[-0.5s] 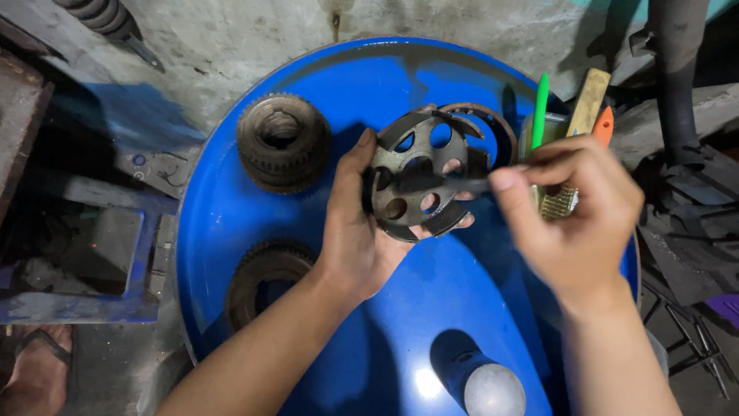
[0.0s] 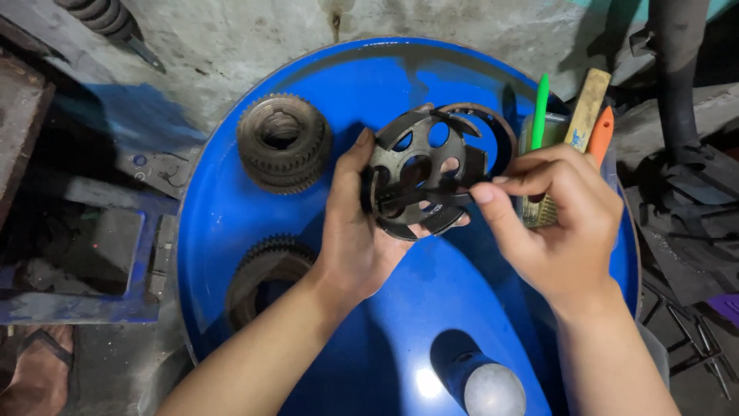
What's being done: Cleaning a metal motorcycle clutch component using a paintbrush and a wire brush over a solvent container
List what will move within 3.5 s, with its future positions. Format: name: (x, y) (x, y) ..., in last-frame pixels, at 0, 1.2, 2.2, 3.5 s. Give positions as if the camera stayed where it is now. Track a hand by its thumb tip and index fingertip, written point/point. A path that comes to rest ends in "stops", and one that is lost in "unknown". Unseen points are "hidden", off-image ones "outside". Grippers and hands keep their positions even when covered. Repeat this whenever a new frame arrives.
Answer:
black paintbrush: (441, 195) (456, 179) (444, 194) (446, 193)
right hand: (484, 178)/(519, 197) (502, 167)/(536, 190) (488, 179)/(521, 194) (488, 179)/(519, 193)

